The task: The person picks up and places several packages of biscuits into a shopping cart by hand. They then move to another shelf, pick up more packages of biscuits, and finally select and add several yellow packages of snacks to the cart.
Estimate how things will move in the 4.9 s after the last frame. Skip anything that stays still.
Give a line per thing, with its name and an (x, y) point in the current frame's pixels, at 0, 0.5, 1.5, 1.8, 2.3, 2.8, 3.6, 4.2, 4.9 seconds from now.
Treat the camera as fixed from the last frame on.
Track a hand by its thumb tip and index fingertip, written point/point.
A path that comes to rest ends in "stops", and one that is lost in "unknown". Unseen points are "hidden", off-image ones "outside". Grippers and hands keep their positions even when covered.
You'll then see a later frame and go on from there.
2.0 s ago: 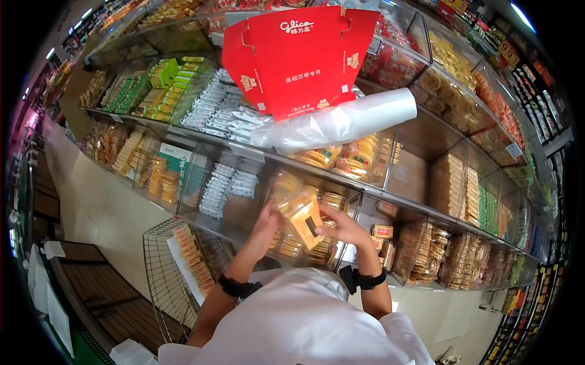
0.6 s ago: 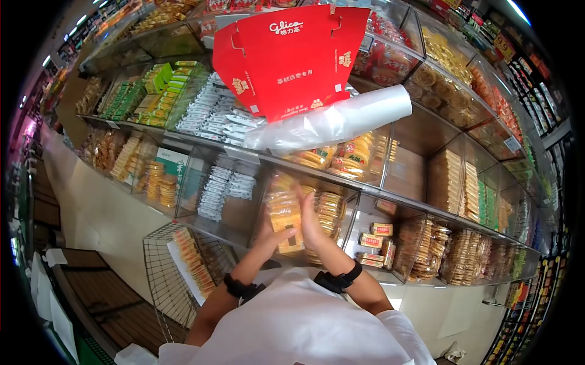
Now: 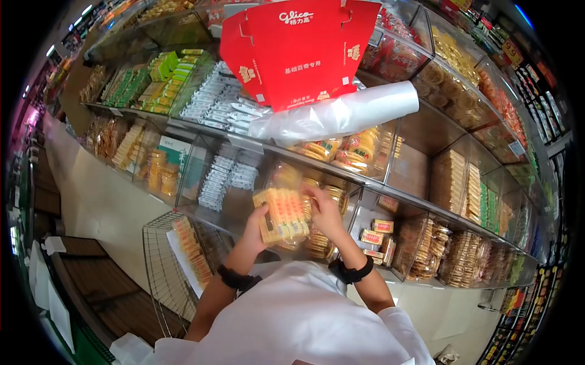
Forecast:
stack of yellow biscuit packs: (282, 216) (282, 242) (277, 245) (279, 234) (289, 222) (281, 211) (287, 220) (295, 224) (290, 217)
left hand: (265, 205)/(282, 200) (279, 221)/(290, 223) (256, 220)/(282, 226) (265, 223)/(282, 228) (291, 234)/(282, 209) (265, 221)/(272, 209) (271, 230)/(280, 216) (278, 237)/(280, 218) (280, 219)/(269, 204)
right hand: (310, 202)/(307, 187) (300, 238)/(282, 227) (289, 251)/(276, 231) (285, 248)/(287, 213) (287, 224)/(296, 206) (306, 212)/(299, 209) (307, 218)/(294, 208) (310, 224)/(299, 208) (296, 223)/(303, 204)

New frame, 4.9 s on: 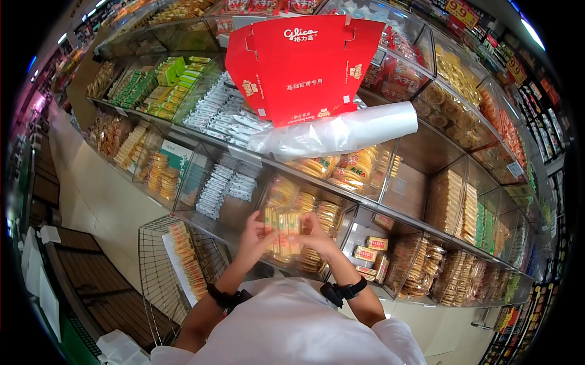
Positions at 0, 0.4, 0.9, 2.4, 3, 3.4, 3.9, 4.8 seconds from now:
stack of yellow biscuit packs: (283, 231) (283, 228) (278, 226) (285, 267) (238, 248) (207, 258) (186, 294) (202, 294)
left hand: (273, 232)/(265, 216) (281, 231)/(273, 217) (277, 227)/(263, 210) (290, 267)/(285, 248) (237, 245)/(237, 234) (199, 260)/(200, 247) (181, 293)/(183, 298) (210, 296)/(211, 297)
right hand: (289, 237)/(297, 219) (285, 234)/(291, 216) (284, 234)/(285, 217) (276, 246)/(278, 249) (242, 258)/(246, 233) (210, 267)/(207, 248) (200, 272)/(201, 257) (240, 268)/(244, 257)

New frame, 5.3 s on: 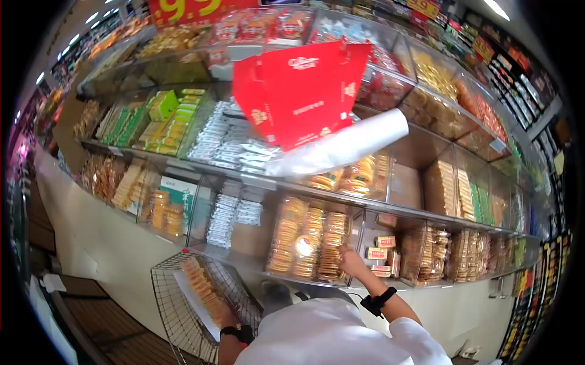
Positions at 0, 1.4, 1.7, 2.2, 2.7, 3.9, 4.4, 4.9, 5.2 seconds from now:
stack of yellow biscuit packs: (222, 313) (244, 306) (250, 308) (245, 305) (241, 305) (236, 301) (237, 305) (238, 312) (238, 312)
pair of yellow biscuit packs with red labels: (381, 247) (381, 247) (381, 247) (381, 244) (380, 246) (388, 243) (381, 249) (362, 239) (329, 243)
left hand: (223, 299)/(232, 299) (239, 300)/(237, 305) (245, 303)/(245, 309) (242, 299)/(235, 304) (239, 300)/(236, 304) (234, 296)/(227, 299) (232, 269)/(217, 264) (307, 235)/(305, 229) (301, 235)/(306, 235)
right hand: (334, 260)/(338, 250) (374, 251)/(379, 238) (372, 250)/(374, 235) (370, 251)/(374, 241) (369, 251)/(373, 242) (375, 250)/(388, 240) (381, 248)/(395, 243) (368, 248)/(378, 229) (345, 250)/(348, 225)

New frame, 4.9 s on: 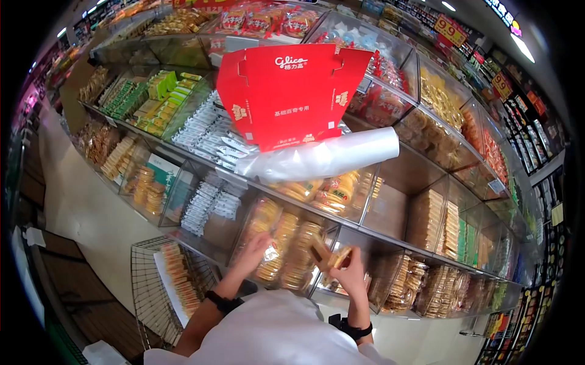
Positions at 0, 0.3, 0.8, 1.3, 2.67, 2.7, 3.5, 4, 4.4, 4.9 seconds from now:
pair of yellow biscuit packs with red labels: (330, 255) (293, 253) (286, 251) (285, 245) (294, 240) (294, 240) (283, 253) (276, 258) (274, 255) (278, 242)
left hand: (269, 241)/(270, 235) (265, 240)/(271, 240) (257, 240)/(263, 240) (257, 238)/(260, 240) (247, 235)/(252, 238) (247, 234)/(252, 238) (252, 238)/(257, 239) (256, 241)/(262, 243) (267, 251)/(265, 236) (268, 259)/(283, 245)
right hand: (329, 268)/(344, 250) (302, 266)/(311, 241) (302, 264)/(311, 241) (307, 259)/(319, 238) (320, 231)/(299, 222) (321, 231)/(298, 222) (293, 240)/(284, 236) (277, 254)/(279, 239) (274, 252)/(277, 238) (289, 241)/(281, 235)

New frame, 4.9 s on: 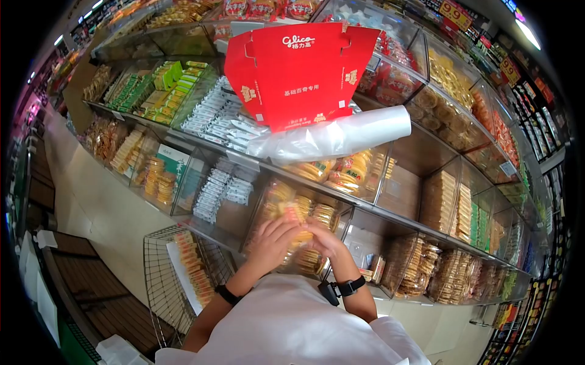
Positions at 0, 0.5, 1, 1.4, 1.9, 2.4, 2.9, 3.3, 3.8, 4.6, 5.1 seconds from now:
pair of yellow biscuit packs with red labels: (292, 224) (293, 226) (291, 217) (290, 218) (288, 219) (292, 246) (289, 257) (284, 234) (284, 236) (282, 235) (286, 232)
left hand: (282, 241)/(297, 225) (279, 229)/(284, 224) (271, 225)/(275, 217) (271, 224)/(274, 215) (270, 223)/(272, 214) (274, 230)/(279, 227) (290, 249)/(295, 247) (275, 230)/(279, 223) (279, 233)/(279, 230) (278, 230)/(273, 229) (281, 227)/(282, 230)
right hand: (303, 222)/(295, 217) (302, 234)/(299, 215) (311, 222)/(310, 208) (310, 223)/(308, 209) (307, 225)/(306, 212) (305, 247)/(296, 236) (294, 251)/(292, 230) (301, 230)/(310, 223) (336, 234)/(343, 241) (358, 262)/(378, 257) (351, 280)/(364, 267)

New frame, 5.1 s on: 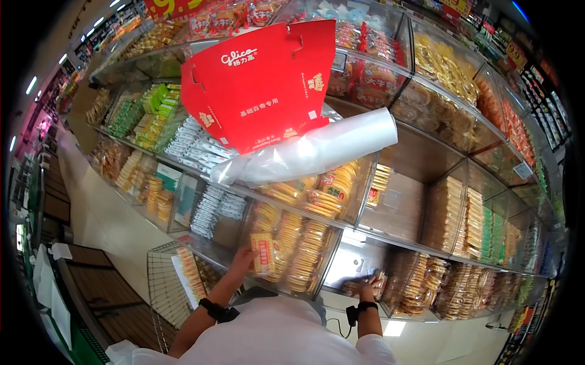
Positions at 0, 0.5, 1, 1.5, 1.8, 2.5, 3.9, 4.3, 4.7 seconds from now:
pair of yellow biscuit packs with red labels: (264, 254) (257, 251) (259, 246) (265, 248) (253, 252) (261, 252) (264, 284) (260, 280) (266, 267)
small bunch of yellow biscuit packs with red labels: (358, 284) (359, 280) (356, 273) (288, 263) (264, 260) (267, 251) (263, 289) (256, 283) (259, 272)
left hand: (258, 250)/(261, 251) (252, 248)/(254, 249) (252, 246)/(253, 246) (258, 250)/(256, 240) (247, 253)/(247, 243) (252, 251)/(253, 245) (261, 266)/(270, 260) (260, 268)/(268, 256) (261, 263)/(260, 247)
right hand: (350, 296)/(365, 281) (360, 280)/(367, 276) (356, 272)/(365, 274) (297, 264)/(297, 257) (274, 258)/(275, 251) (274, 253)/(284, 243) (261, 272)/(272, 248) (255, 258)/(276, 231) (258, 255)/(273, 240)

